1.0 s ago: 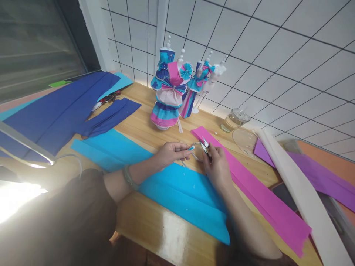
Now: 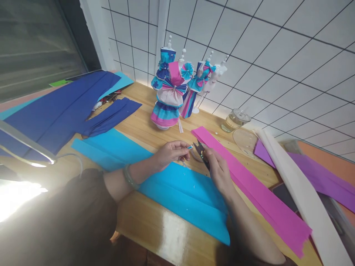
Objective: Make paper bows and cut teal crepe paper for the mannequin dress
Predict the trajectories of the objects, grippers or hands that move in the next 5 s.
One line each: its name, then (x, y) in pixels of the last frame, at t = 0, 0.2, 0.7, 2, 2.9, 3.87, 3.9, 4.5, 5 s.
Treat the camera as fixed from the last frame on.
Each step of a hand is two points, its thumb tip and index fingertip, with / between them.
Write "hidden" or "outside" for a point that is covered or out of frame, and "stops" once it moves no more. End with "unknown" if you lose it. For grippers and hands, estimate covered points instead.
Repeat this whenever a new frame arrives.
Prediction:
black and yellow scissors: (203, 156) (200, 160) (205, 159) (196, 154) (204, 150) (201, 148) stops
small white and teal paper bow: (190, 148) (190, 149) (191, 150) (191, 151) (192, 153) (193, 160) (193, 160) (192, 147) (191, 148)
left hand: (190, 151)/(192, 149) (192, 152)/(192, 150) (192, 151)/(192, 153) (194, 156)/(196, 156) (193, 152)/(193, 159) (195, 155)/(197, 156) (195, 157)/(196, 157) (193, 154)/(194, 155) (193, 155)/(195, 155)
right hand: (208, 151)/(198, 150) (203, 152)/(196, 158) (208, 150)/(197, 161) (196, 158)/(195, 165) (203, 154)/(205, 146) (199, 154)/(197, 152) (199, 154)/(197, 152) (195, 155)/(193, 153) (193, 157)/(189, 158)

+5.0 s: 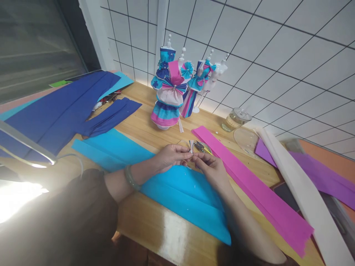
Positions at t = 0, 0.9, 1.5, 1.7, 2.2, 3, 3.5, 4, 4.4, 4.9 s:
small white and teal paper bow: (191, 148) (192, 150) (194, 151) (194, 152) (194, 153) (193, 154) (192, 155) stops
left hand: (193, 155)/(196, 155) (193, 154)/(194, 156) (193, 153)/(194, 155) (192, 152)/(193, 152) (193, 156)/(194, 151) (193, 154)/(192, 150) (190, 152)/(190, 146) (189, 150)/(190, 146) (193, 157)/(193, 151) (192, 156)/(192, 152)
right hand: (193, 157)/(190, 157) (201, 152)/(197, 157) (199, 154)/(198, 160) (199, 154)/(198, 158) (199, 154)/(201, 160) (193, 158)/(197, 153) (193, 159)/(198, 150) stops

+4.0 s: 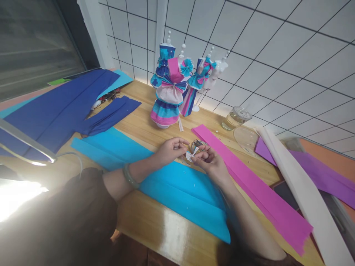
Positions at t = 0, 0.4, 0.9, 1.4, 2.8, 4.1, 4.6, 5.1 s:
left hand: (189, 149)/(190, 144) (193, 155)/(193, 149) (192, 155)/(192, 150) (192, 155)/(192, 151) (193, 153)/(191, 154) (190, 148)/(189, 153) (194, 155)/(193, 154) (192, 154)/(192, 154)
right hand: (193, 158)/(199, 149) (193, 159)/(197, 149) (193, 159)/(197, 148) (193, 159)/(197, 148) (196, 153)/(196, 158) (196, 154)/(194, 153) stops

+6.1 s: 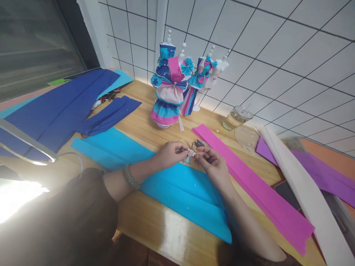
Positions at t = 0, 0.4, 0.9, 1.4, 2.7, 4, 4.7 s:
right hand: (196, 155)/(197, 150) (197, 153)/(200, 147) (200, 152)/(201, 147) (193, 161)/(185, 155) (199, 154)/(196, 148) (198, 153)/(197, 148) (198, 152)/(199, 146)

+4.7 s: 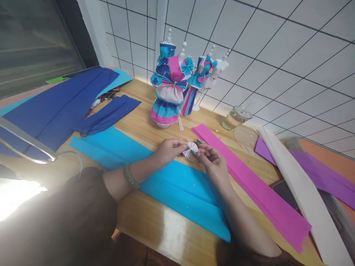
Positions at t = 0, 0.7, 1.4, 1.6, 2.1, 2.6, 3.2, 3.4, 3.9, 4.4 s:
small white and teal paper bow: (191, 149) (191, 152) (193, 149) (193, 152) (194, 160) (193, 160) (191, 154) (192, 155) (191, 152) (193, 152)
left hand: (190, 146)/(191, 150) (192, 151)/(193, 154) (191, 152)/(190, 141) (192, 155)/(191, 142) (193, 162)/(193, 144) (193, 161)/(194, 143) (192, 145)/(189, 140) (194, 149)/(189, 140) (192, 154)/(190, 138) (192, 154)/(192, 138)
right hand: (198, 152)/(198, 146) (197, 152)/(197, 145) (195, 154)/(196, 146) (199, 151)/(197, 145) (199, 151)/(199, 145) (198, 153)/(198, 145) (199, 151)/(200, 145) (199, 151)/(200, 146) (195, 153)/(193, 147) (192, 156)/(192, 151)

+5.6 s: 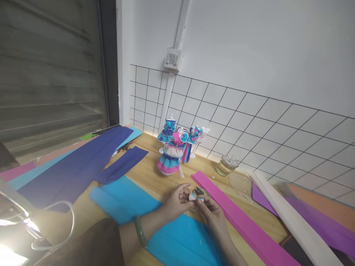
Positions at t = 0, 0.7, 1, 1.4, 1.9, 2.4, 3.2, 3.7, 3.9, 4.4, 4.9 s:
left hand: (196, 204)/(192, 185) (194, 197)/(191, 186) (195, 202)/(192, 188) (195, 202)/(192, 188) (195, 211)/(195, 192) (198, 214)/(196, 193) (197, 206)/(193, 186) (197, 209)/(193, 186) (197, 209)/(194, 186) (195, 206)/(192, 185) (195, 203)/(192, 186)

